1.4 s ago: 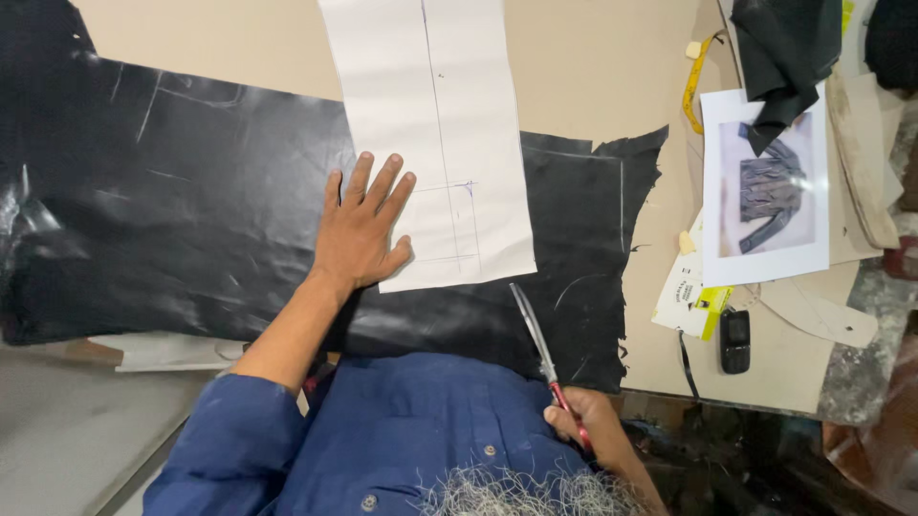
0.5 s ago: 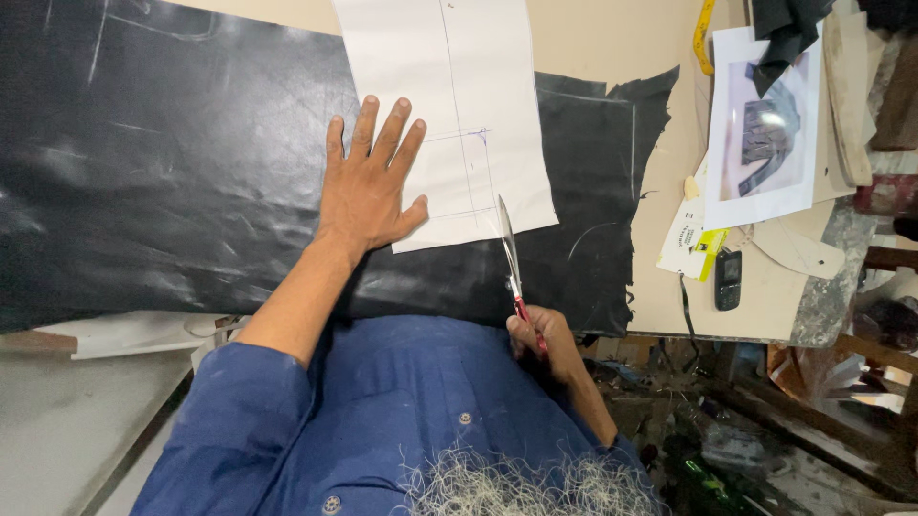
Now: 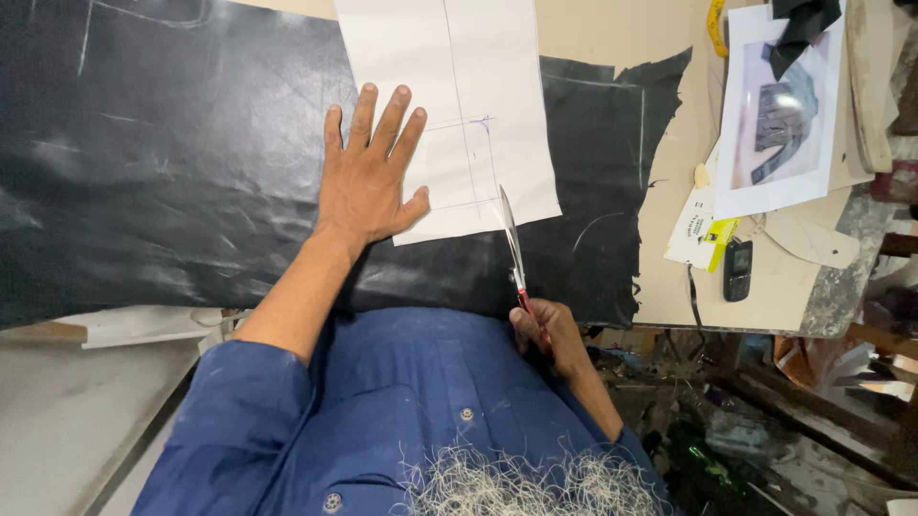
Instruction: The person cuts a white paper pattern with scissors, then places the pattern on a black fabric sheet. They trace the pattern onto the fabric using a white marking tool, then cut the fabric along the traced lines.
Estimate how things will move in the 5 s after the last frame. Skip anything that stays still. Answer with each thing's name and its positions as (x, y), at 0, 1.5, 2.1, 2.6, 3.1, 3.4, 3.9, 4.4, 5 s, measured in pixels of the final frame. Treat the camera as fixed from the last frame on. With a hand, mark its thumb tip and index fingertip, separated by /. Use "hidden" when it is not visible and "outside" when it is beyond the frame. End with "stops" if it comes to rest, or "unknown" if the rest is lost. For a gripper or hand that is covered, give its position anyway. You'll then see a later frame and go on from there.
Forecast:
red-handled scissors: (519, 280) (511, 238) (507, 257) (488, 225) (488, 223) (501, 220) (522, 215) (547, 197) (556, 173)
large white paper pattern: (452, 112) (452, 101) (441, 113) (430, 111) (429, 111) (434, 113) (436, 128) (446, 131) (453, 135)
left hand: (418, 193)/(419, 114) (419, 189)/(418, 107) (400, 194)/(377, 108) (392, 197)/(365, 106) (389, 205)/(361, 108) (390, 208)/(364, 110) (386, 211)/(360, 116) (384, 217)/(368, 121) (389, 216)/(370, 123)
right hand: (511, 310)/(519, 332) (501, 264)/(512, 298) (498, 284)/(510, 312) (479, 253)/(488, 284) (483, 253)/(494, 285) (502, 254)/(520, 279) (531, 247)/(555, 259) (563, 231)/(592, 229) (583, 205)/(629, 187)

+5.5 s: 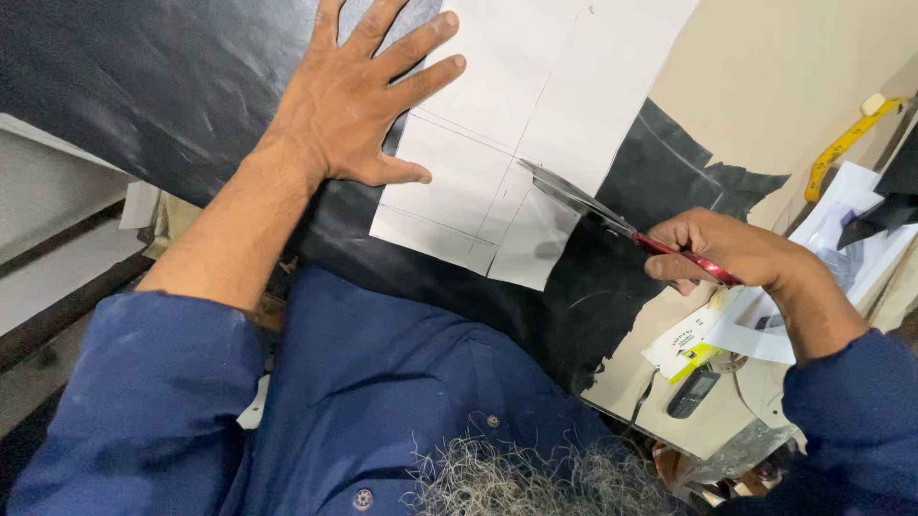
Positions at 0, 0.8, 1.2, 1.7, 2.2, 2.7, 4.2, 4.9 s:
red-handled scissors: (621, 226) (587, 201) (567, 192) (554, 185) (547, 181) (538, 177) (614, 234) (825, 320)
large white paper pattern: (534, 126) (522, 124) (519, 121) (517, 122) (526, 121) (527, 120) (628, 16) (827, 47)
left hand: (421, 180)/(458, 60) (411, 186)/(448, 67) (408, 187)/(443, 53) (408, 186)/(446, 47) (408, 183)/(449, 45) (409, 183)/(449, 44) (482, 108)/(516, 62) (747, 188)/(795, 184)
right hand: (645, 271)/(680, 279) (606, 251)/(647, 248) (581, 241)/(628, 236) (563, 235)/(608, 233) (549, 232)/(595, 226) (539, 231)/(580, 229) (571, 254)/(588, 271) (780, 333)/(785, 340)

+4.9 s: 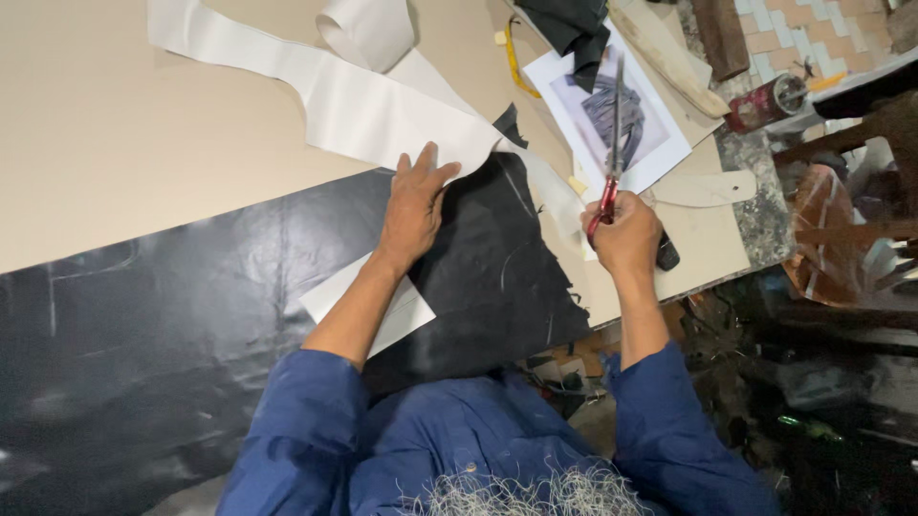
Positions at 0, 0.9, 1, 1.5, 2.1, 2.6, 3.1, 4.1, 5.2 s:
red-handled scissors: (612, 169) (566, 247) (549, 239) (538, 171) (560, 173) stops
large white paper pattern: (376, 115) (511, 153) (511, 153) (511, 153) (511, 153) (511, 153) (511, 153) (511, 153) (568, 102)
small square white paper piece: (384, 304) (384, 304) (384, 304) (384, 304) (367, 315) (460, 207) (438, 235) (432, 235) (708, 115)
black leather sheet: (222, 330) (222, 330) (222, 330) (222, 330) (222, 330) (193, 360) (351, 243) stops
left hand: (443, 190)/(454, 165) (505, 244)/(509, 209) (451, 237)/(451, 214) (190, 407)/(178, 392) outside outside unknown
right hand: (585, 214)/(598, 212) (562, 278)/(584, 283) (546, 271)/(573, 278) (519, 221)/(544, 215) (338, 372)/(328, 330) (425, 254)/(440, 208) (418, 278)/(429, 227) (460, 229)/(469, 189) (681, 149)/(723, 127)

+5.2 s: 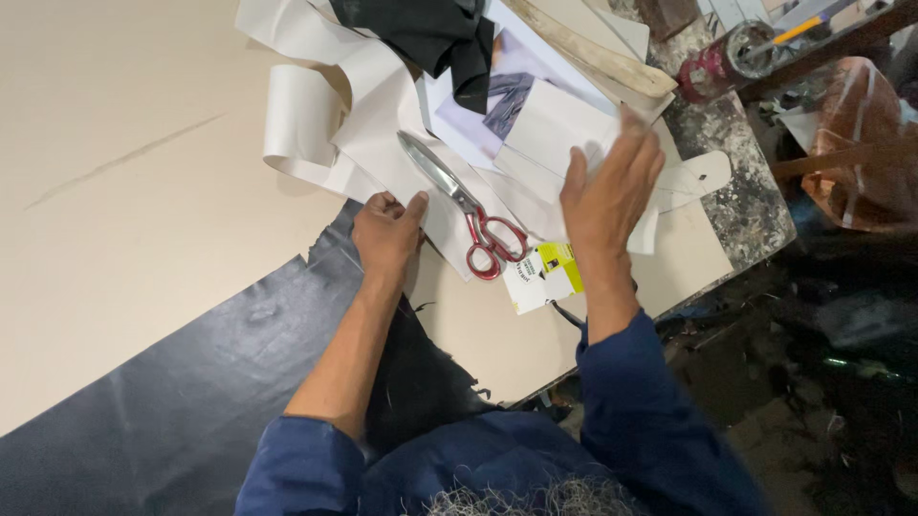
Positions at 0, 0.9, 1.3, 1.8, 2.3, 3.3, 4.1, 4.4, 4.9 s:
red-handled scissors: (463, 204) (688, 310) (652, 236) (614, 176) (674, 149) (598, 104) (609, 132) stops
large white paper pattern: (409, 143) (504, 93) (529, 124) (537, 117) (534, 152) (478, 95) stops
small square white paper piece: (556, 140) (655, 114) (655, 114) (655, 114) (655, 114) hidden hidden hidden hidden
long notched white paper strip: (306, 132) (306, 132) (306, 132) (389, 174) (347, 167) (315, 217) (279, 381) (241, 421) (358, 468)
left hand: (424, 193)/(411, 204) (517, 106)/(498, 73) (548, 161)/(547, 171) (518, 241)/(526, 204) (524, 245)/(526, 216) (270, 367)/(277, 362) outside outside outside
right hand: (560, 163)/(597, 130) (687, 308)/(690, 293) (662, 242)/(680, 216) (581, 198)/(615, 167) (633, 162)/(657, 140) (567, 138)/(587, 97) (243, 410)/(205, 388) (223, 422)/(217, 385) (332, 461)/(353, 407)

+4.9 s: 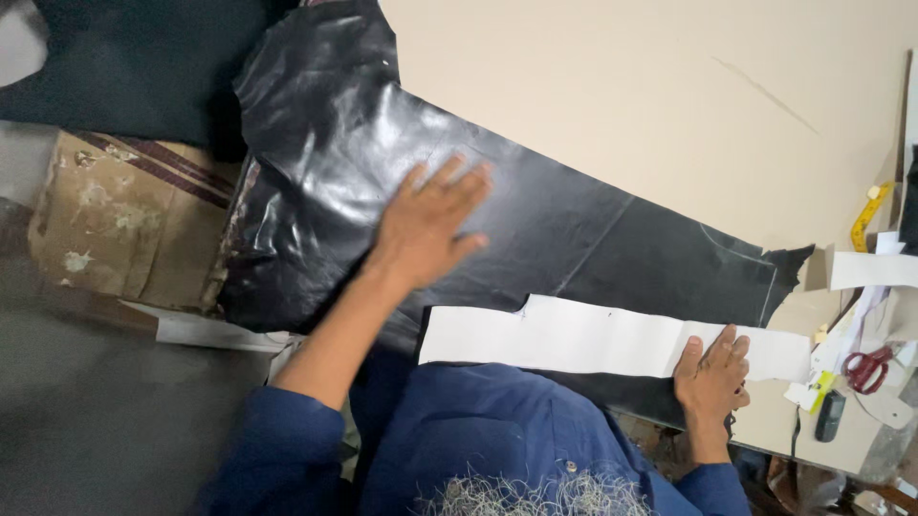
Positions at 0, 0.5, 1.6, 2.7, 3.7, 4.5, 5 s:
long notched white paper strip: (610, 340) (617, 316) (686, 259) (852, 294) outside (821, 290) (807, 293)
black leather sheet: (480, 251) (480, 251) (659, 281) (632, 272) stops
left hand: (489, 242)/(491, 182) (398, 89)/(382, 21) (599, 246)/(597, 217) (647, 272)/(666, 232) (827, 313)/(807, 298) (530, 151)/(518, 131) (505, 171)/(485, 133)
right hand: (693, 338)/(734, 326) (694, 332)/(736, 321) (832, 275)/(874, 251) (744, 316)/(751, 291) (887, 410)/outside (793, 328)/(792, 305) (785, 291)/(820, 279)

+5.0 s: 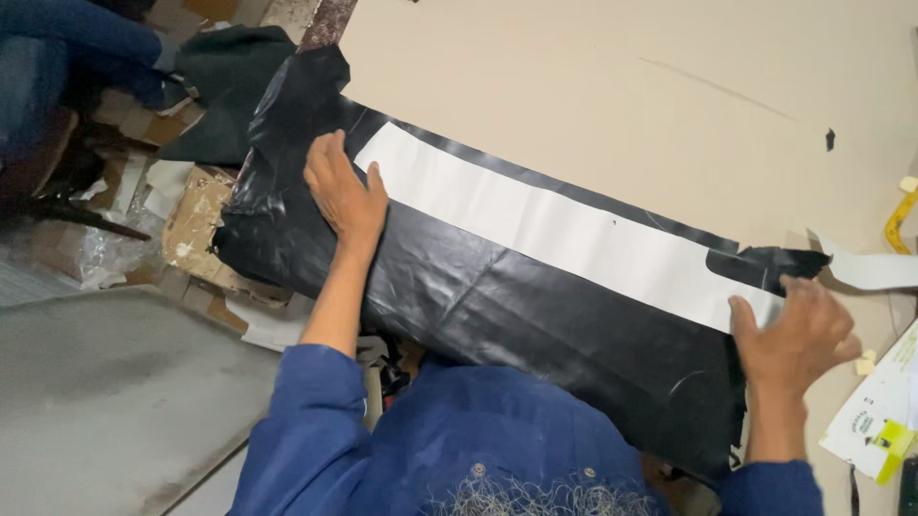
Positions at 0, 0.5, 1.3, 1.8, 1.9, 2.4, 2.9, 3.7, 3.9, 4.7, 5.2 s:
long notched white paper strip: (552, 229) (569, 229) (561, 229) (561, 227) (559, 227) (555, 217) (573, 227) (550, 215) (558, 219) (552, 212) (554, 220)
left hand: (381, 172)/(344, 135) (465, 198)/(445, 151) (413, 162)/(390, 151) (403, 160)/(385, 159) (404, 160)/(385, 160) (377, 150)/(359, 148) (381, 149)/(362, 155) (376, 135)/(357, 136) (373, 143)/(351, 149) (382, 150)/(369, 156) (385, 149)/(373, 154)
right hand: (723, 306)/(765, 291) (685, 334)/(730, 308) (784, 343)/(832, 335) (789, 341)/(815, 332) (790, 336)/(819, 329) (782, 310)/(822, 311) (780, 312)/(818, 316) (784, 322)/(828, 321) (774, 316)/(820, 315) (796, 323)/(842, 327) (801, 332)/(844, 339)

